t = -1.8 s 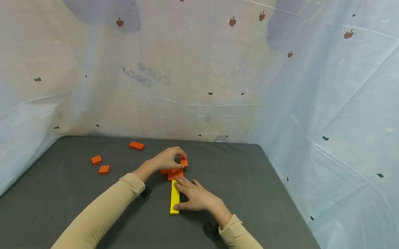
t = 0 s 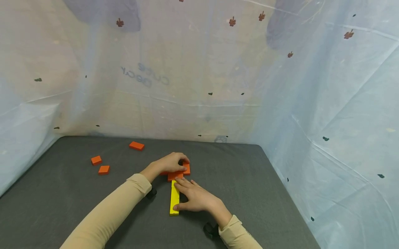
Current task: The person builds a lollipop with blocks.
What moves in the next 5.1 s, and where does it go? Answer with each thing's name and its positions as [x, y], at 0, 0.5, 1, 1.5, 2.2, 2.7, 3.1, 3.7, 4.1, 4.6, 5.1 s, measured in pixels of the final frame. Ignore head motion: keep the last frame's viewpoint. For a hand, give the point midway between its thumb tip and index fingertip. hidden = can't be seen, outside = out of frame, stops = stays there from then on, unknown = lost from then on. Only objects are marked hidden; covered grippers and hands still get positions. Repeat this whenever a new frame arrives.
orange square block: [96, 160] [96, 160] [96, 160] [96, 160] [96, 160] [95, 160] [96, 161] [100, 159] [121, 155] [154, 152] [169, 158]
left hand: [185, 167] [185, 167] [172, 157] [133, 150] [97, 159] [96, 163] [93, 163] [98, 160] [120, 157] [152, 155] [168, 160]

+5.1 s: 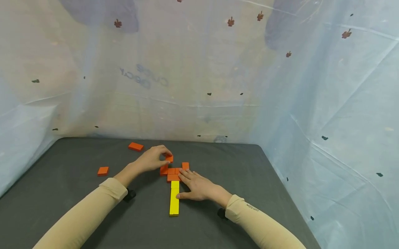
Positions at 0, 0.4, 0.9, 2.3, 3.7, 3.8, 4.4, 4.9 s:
orange square block: [103, 171] [103, 171] [103, 171] [103, 171] [103, 171] [103, 171] [104, 171] [116, 165]
left hand: [168, 161] [171, 164] [171, 165] [167, 157] [100, 171] [99, 172] [100, 172] [113, 167]

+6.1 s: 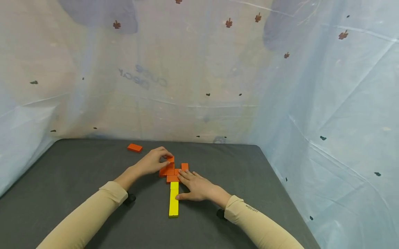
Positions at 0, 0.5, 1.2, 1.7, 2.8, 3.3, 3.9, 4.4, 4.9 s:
orange square block: [170, 159] [178, 162] [178, 164] stops
left hand: [169, 161] [176, 164] [176, 166] [176, 167] [159, 152] [138, 147] [131, 146] [131, 150] [133, 153]

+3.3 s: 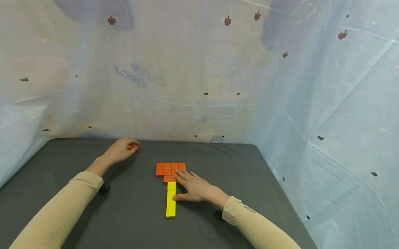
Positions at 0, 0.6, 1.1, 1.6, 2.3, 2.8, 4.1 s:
orange rectangular block: [132, 147] [132, 147] [131, 148] [133, 152] [150, 154] [165, 157] [172, 160]
left hand: [135, 147] [127, 146] [128, 149] [129, 153] [147, 156] [162, 159] [168, 161]

